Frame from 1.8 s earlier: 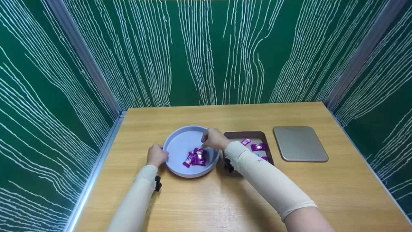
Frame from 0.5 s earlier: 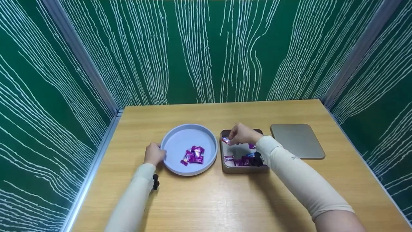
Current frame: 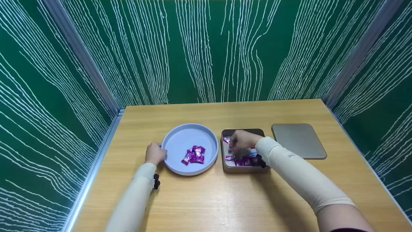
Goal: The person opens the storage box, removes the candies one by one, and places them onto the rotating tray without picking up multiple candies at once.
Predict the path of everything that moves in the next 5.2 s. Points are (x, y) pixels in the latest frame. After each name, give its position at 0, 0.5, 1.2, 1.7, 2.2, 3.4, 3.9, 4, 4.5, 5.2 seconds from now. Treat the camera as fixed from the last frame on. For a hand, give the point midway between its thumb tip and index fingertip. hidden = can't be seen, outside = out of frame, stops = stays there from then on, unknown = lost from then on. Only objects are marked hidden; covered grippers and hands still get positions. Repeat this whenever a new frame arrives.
small pink and purple wrapped candy: (230, 158) (230, 158) (228, 157) (229, 148) (227, 143) (196, 155) (195, 156) (192, 160) (188, 168) (188, 168)
right hand: (240, 150) (239, 156) (241, 157) (241, 145) (236, 139) (207, 150) (206, 151) (206, 151) (218, 144) (244, 146)

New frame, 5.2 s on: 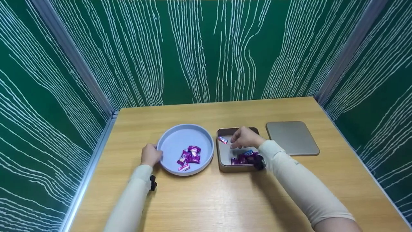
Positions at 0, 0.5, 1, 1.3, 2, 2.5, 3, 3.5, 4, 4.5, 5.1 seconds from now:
purple wrapped candy: (243, 159) (243, 159) (243, 159) (242, 159) (242, 157) (239, 148) (225, 140) (206, 141) (192, 148) (186, 155) (186, 159)
right hand: (239, 145) (248, 153) (250, 157) (251, 157) (251, 156) (250, 145) (236, 139) (218, 138) (203, 146) (198, 152) (201, 151)

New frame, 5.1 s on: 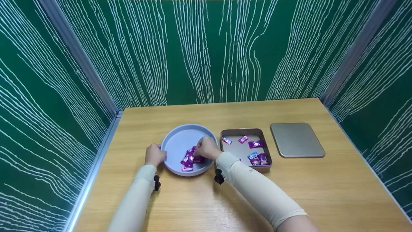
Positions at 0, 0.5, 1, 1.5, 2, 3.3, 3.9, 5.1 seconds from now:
purple wrapped candy: (238, 162) (238, 162) (238, 162) (238, 162) (237, 162) (232, 144) (217, 135) (196, 156)
right hand: (204, 152) (218, 143) (236, 145) (246, 156) (247, 159) (243, 143) (228, 133) (208, 153)

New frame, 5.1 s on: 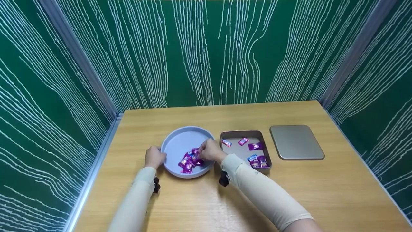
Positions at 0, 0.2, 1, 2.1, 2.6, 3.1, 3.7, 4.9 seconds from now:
purple wrapped candy: (196, 158) (195, 159) (197, 148) stops
small blue and pink wrapped candy: (252, 158) (252, 158) (252, 158) (252, 158) (252, 158) hidden hidden (230, 146)
right hand: (207, 155) (207, 156) (211, 150) (249, 148) (256, 156) (260, 158) (261, 159) (240, 142)

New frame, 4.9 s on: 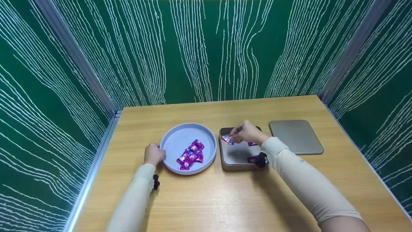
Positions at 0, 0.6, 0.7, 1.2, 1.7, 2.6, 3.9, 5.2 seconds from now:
small blue and pink wrapped candy: (230, 142) (207, 144) (203, 146) (193, 156) stops
right hand: (239, 137) (216, 142) (213, 143) (204, 149) (204, 153) (221, 136) (236, 136) (236, 139)

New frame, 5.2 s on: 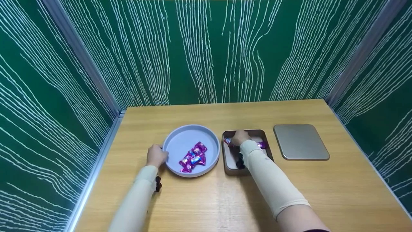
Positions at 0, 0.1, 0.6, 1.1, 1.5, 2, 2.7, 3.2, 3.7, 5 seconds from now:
small blue and pink wrapped candy: (229, 142) (229, 141) (231, 141) (233, 134) (226, 134) (211, 140) (196, 152) (193, 156) stops
right hand: (240, 142) (240, 142) (242, 142) (245, 134) (238, 132) (223, 138) (210, 149) (210, 152) (209, 151) (261, 138)

